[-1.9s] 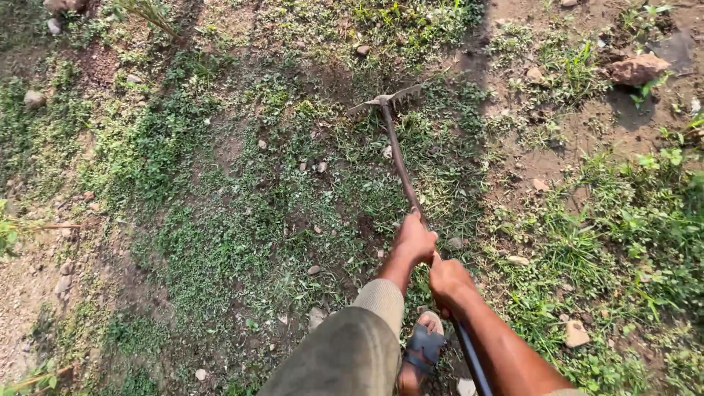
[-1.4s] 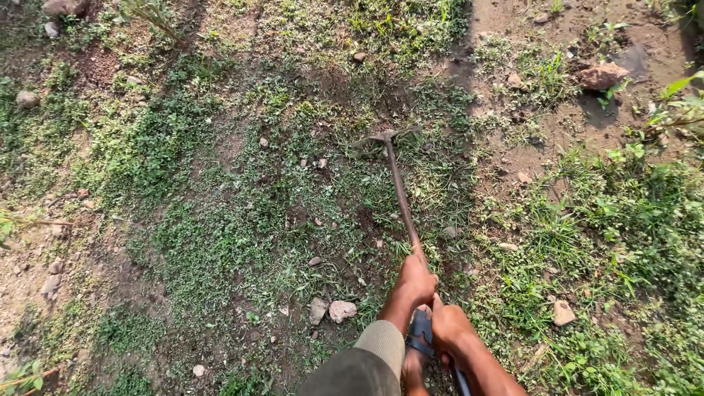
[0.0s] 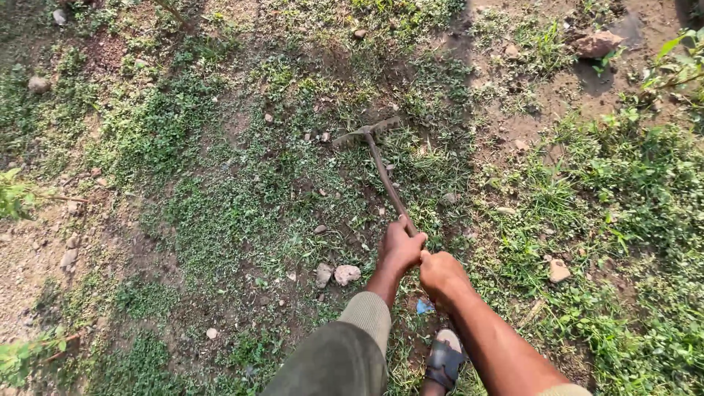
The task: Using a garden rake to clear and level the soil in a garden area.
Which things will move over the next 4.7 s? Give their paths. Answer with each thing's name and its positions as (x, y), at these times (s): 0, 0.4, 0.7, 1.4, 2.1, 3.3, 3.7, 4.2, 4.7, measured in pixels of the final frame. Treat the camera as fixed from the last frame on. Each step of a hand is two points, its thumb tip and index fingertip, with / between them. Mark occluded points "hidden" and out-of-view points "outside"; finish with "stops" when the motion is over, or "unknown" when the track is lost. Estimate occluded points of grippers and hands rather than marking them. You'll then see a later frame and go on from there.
long-handled metal garden rake: (407, 223) (431, 241) (448, 280) (426, 312) (422, 373) outside outside outside outside
clump of loose grass and weeds: hidden hidden hidden (371, 236) (408, 313) outside outside stops
left hand: (423, 237)/(411, 229) (456, 262)/(437, 249) (478, 309)/(459, 289) (450, 339)/(431, 324) outside/(430, 393) outside outside outside outside
right hand: (425, 251)/(429, 280) (459, 280)/(468, 315) (482, 328)/(498, 356) (449, 362)/outside outside outside outside outside outside

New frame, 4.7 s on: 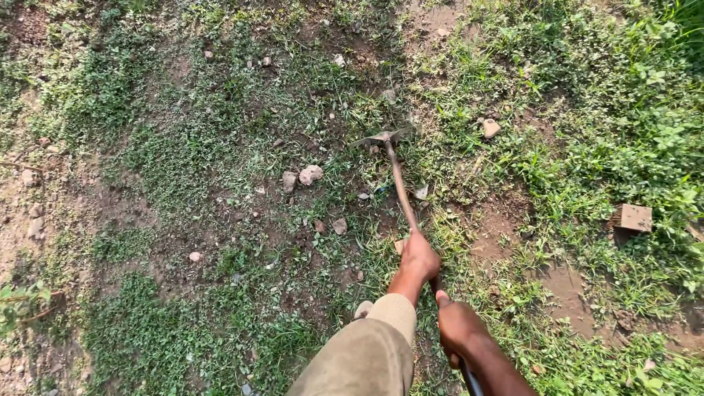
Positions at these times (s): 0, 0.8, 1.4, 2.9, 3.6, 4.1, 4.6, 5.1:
long-handled metal garden rake: (414, 228) (388, 329) outside outside (326, 332) (338, 355) outside (271, 275)
clump of loose grass and weeds: (396, 183) (356, 262) (311, 325) (350, 325) (325, 310) stops
left hand: (432, 256)/(416, 238) (413, 364)/(400, 343) outside outside (358, 373)/(327, 325) (367, 392)/(349, 362) outside (312, 309)/(326, 341)
right hand: (443, 292)/(443, 328) outside outside outside outside outside outside outside

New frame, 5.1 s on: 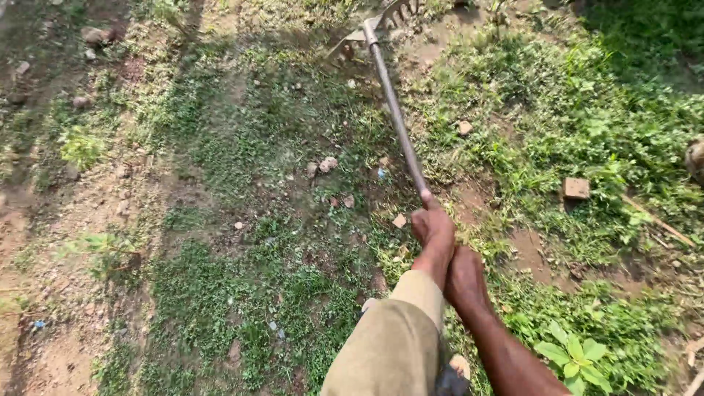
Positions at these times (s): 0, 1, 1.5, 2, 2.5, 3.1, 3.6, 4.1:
long-handled metal garden rake: (414, 167) outside outside outside outside outside outside outside
left hand: (432, 197)/(440, 221) (316, 34)/(336, 62) outside/(294, 14) outside outside outside outside outside
right hand: (439, 260)/(446, 271) (335, 87)/(343, 113) (286, 30)/(303, 61) outside/(255, 4) outside outside outside outside

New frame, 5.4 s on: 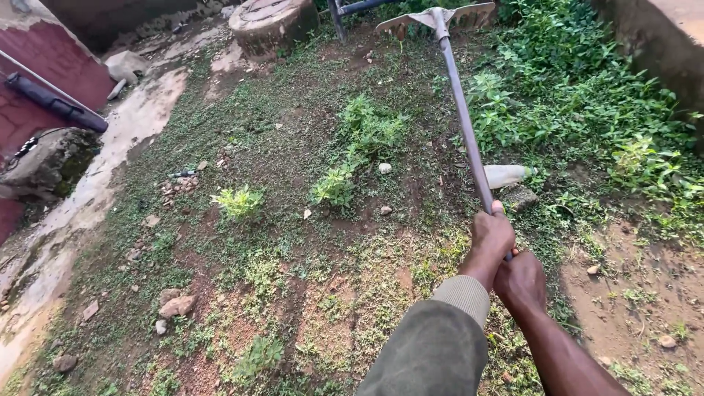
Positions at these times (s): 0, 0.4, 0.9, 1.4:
long-handled metal garden rake: (474, 157) (473, 141) (449, 109) (450, 88)
left hand: (497, 201)/(500, 226) (492, 179)/(493, 204) (465, 143)/(468, 165) (465, 111)/(470, 132)
right hand: (492, 258)/(502, 278) (487, 233)/(493, 249) (457, 184)/(465, 201) (461, 151)/(465, 167)

